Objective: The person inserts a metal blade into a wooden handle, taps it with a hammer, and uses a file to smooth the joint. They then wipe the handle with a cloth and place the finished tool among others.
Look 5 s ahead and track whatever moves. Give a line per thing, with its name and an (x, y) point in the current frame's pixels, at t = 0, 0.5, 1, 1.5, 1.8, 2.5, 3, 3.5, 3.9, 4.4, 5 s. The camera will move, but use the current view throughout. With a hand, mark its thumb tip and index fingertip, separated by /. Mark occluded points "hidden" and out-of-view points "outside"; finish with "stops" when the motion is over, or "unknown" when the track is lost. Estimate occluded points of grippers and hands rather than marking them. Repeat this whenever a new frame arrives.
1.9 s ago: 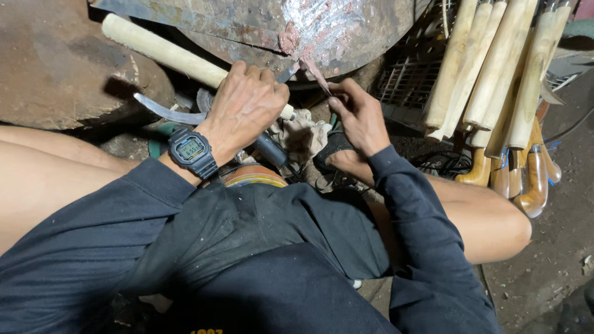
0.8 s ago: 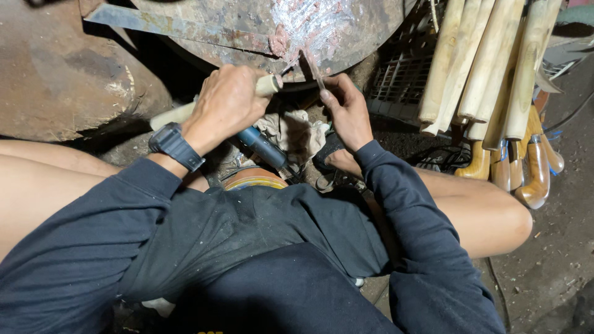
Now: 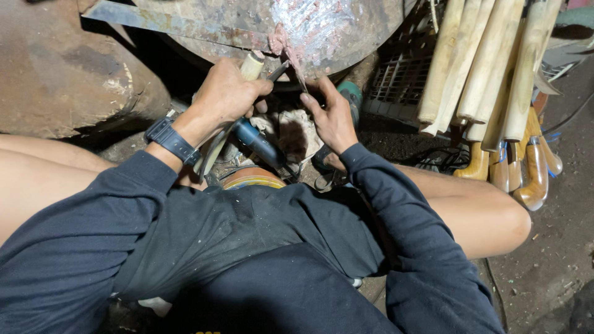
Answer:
pale wooden handle: (226, 113) (218, 104) (210, 109) (175, 79) (171, 74) (171, 72) (169, 74) (171, 74) (171, 71) (175, 73) (229, 93)
curved metal sickle blade: (220, 132) (234, 114) (210, 126) (185, 114) (185, 108) (179, 103) (178, 103) (188, 112) (189, 115) (188, 118) (256, 86)
thin metal putty spatula: (303, 83) (322, 80) (325, 78) (331, 66) (311, 83) (299, 83) (303, 87) (304, 79) (307, 87) (310, 89) (340, 79)
left hand: (269, 87)/(264, 89) (269, 95)/(261, 78) (266, 102)/(267, 85) (252, 91)/(249, 87) (253, 92)/(248, 91) (256, 88)/(249, 90) (253, 85)/(245, 89) (252, 89)/(249, 87) (254, 89)/(250, 88) (250, 89)/(248, 90) (268, 81)/(259, 83)
right hand: (306, 96)/(309, 83) (325, 96)/(329, 93) (330, 93)/(336, 86) (338, 78)/(343, 78) (319, 88)/(322, 90) (307, 95)/(320, 88) (323, 112)/(319, 94) (303, 94)/(313, 86) (311, 109)/(318, 97) (310, 109)/(315, 96) (332, 100)/(338, 85)

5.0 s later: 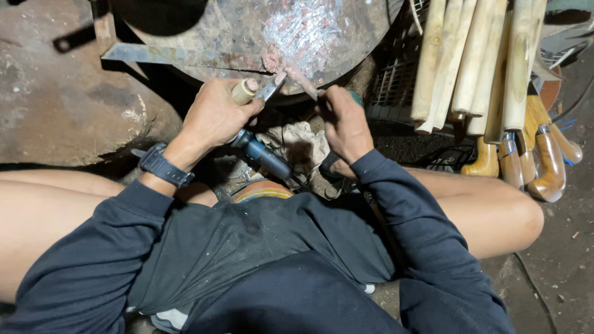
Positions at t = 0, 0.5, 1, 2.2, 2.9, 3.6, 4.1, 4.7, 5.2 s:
pale wooden handle: (227, 116) (227, 121) (231, 126) (231, 131) (221, 119) (66, 76) (189, 140) (180, 128) (188, 136)
curved metal sickle blade: (251, 108) (240, 109) (228, 124) (257, 112) (354, 83) outside outside outside outside
thin metal putty spatula: (311, 91) (321, 76) (304, 97) (308, 59) (294, 103) stops
left hand: (261, 102)/(254, 105) (263, 95)/(259, 101) (254, 83)/(252, 89) (272, 94)/(264, 106) (267, 116)/(267, 104) outside (236, 134)/(242, 94) (247, 120)/(228, 102) (258, 126)/(239, 109)
right hand: (324, 113)/(327, 99) (326, 93)/(323, 89) (311, 105)/(305, 102) (330, 79)/(311, 38) (346, 106)/(328, 86) (361, 43)/(351, 26) outside (416, 5)/outside (399, 5)/outside

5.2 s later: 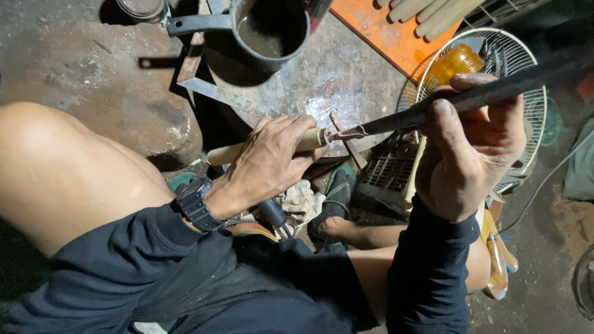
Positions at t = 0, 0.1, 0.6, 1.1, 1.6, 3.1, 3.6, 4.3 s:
pale wooden handle: (266, 148) (267, 154) (274, 161) (270, 162) (294, 144) (290, 146) (283, 128) (284, 146)
curved metal sickle blade: (492, 91) (488, 86) (465, 76) (445, 75) (360, 13) outside outside outside
left hand: (318, 155)/(310, 140) (323, 160)/(318, 134) (320, 165)/(320, 139) (312, 168)/(314, 124) (323, 134)/(322, 109) outside outside outside
right hand: (441, 101)/(461, 87) (435, 104)/(457, 86) (422, 100)/(439, 80) (388, 110)/(398, 105) (362, 116)/(364, 80) (270, 183)/(272, 164) (270, 170)/(276, 157) (289, 169)/(258, 172)

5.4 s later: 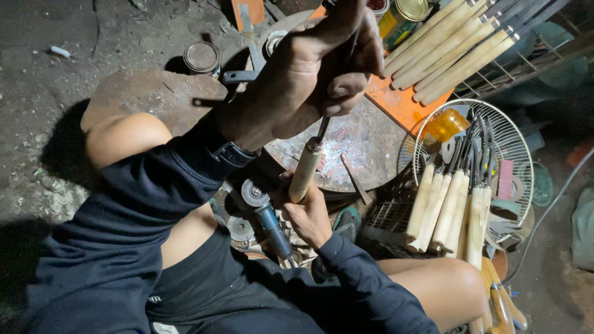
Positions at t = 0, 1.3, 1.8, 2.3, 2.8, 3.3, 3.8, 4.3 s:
pale wooden handle: (303, 176) (310, 190) (297, 189) (303, 184) (310, 181) (306, 189) (310, 193) (311, 193)
curved metal sickle blade: (342, 65) (322, 28) (308, 32) (306, 27) (307, 24) (308, 26) (328, 33) (330, 41)
left hand: (341, 2)/(367, 70) outside/(341, 5) outside/(318, 6) outside/(307, 11) outside outside/(300, 3) outside/(350, 3) outside/(351, 16)
right hand: (286, 204)/(286, 176) (304, 210)/(281, 192) (276, 203)/(273, 201) (296, 199)/(302, 181) (305, 192)/(304, 190) (326, 182)/(287, 178) (330, 195)/(287, 202) (332, 184)/(287, 202)

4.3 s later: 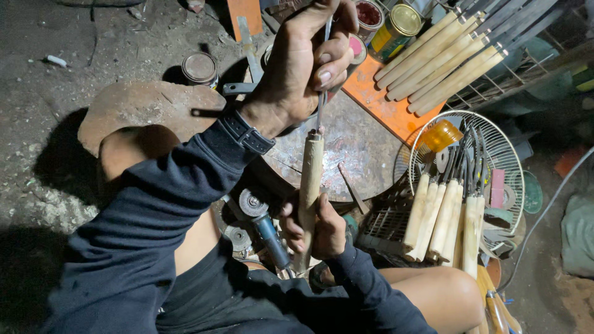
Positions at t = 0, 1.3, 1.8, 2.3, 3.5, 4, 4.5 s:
pale wooden handle: (308, 199) (310, 204) (315, 186) (308, 187) (225, 164) (225, 167) (274, 194)
curved metal sickle blade: (326, 51) (327, 47) (339, 51) (329, 56) (217, 88) (178, 24) (189, 3)
left hand: outside/(346, 27) outside/(342, 24) (335, 4)/(351, 29) (337, 13)/(345, 37) (233, 76)/(226, 67) (184, 5)/(192, 11) outside/(211, 2)
right hand: (328, 190)/(284, 209) (296, 228)/(290, 220) (288, 201)/(296, 194) (284, 203)/(293, 196) (200, 148)/(197, 132) (197, 158)/(200, 139) (235, 133)/(211, 134)

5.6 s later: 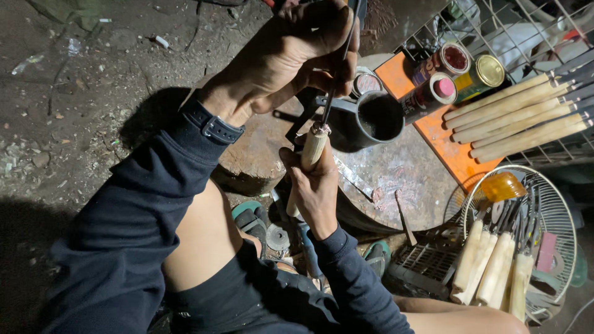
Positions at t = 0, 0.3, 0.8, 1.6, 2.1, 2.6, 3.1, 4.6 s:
pale wooden handle: (305, 172) (309, 168) (300, 168) (320, 200) (307, 165) (348, 62) (294, 150) (293, 156)
curved metal sickle blade: (344, 51) (345, 57) (338, 60) (319, 25) (355, 28) (340, 49) (332, 59) (275, 82)
left hand: (342, 25)/(349, 52) (347, 26)/(353, 50) (337, 29)/(345, 54) outside/(313, 15) (357, 35)/(346, 20) (328, 72)/(326, 42) (262, 116)/(255, 72) outside/(257, 43)
right hand: (291, 165)/(310, 131) (293, 160)/(320, 128) (288, 165)/(302, 130) (319, 145)/(300, 129) (292, 133)/(293, 121) (374, 57)/(377, 57) (285, 126)/(280, 117) (287, 156)/(285, 144)

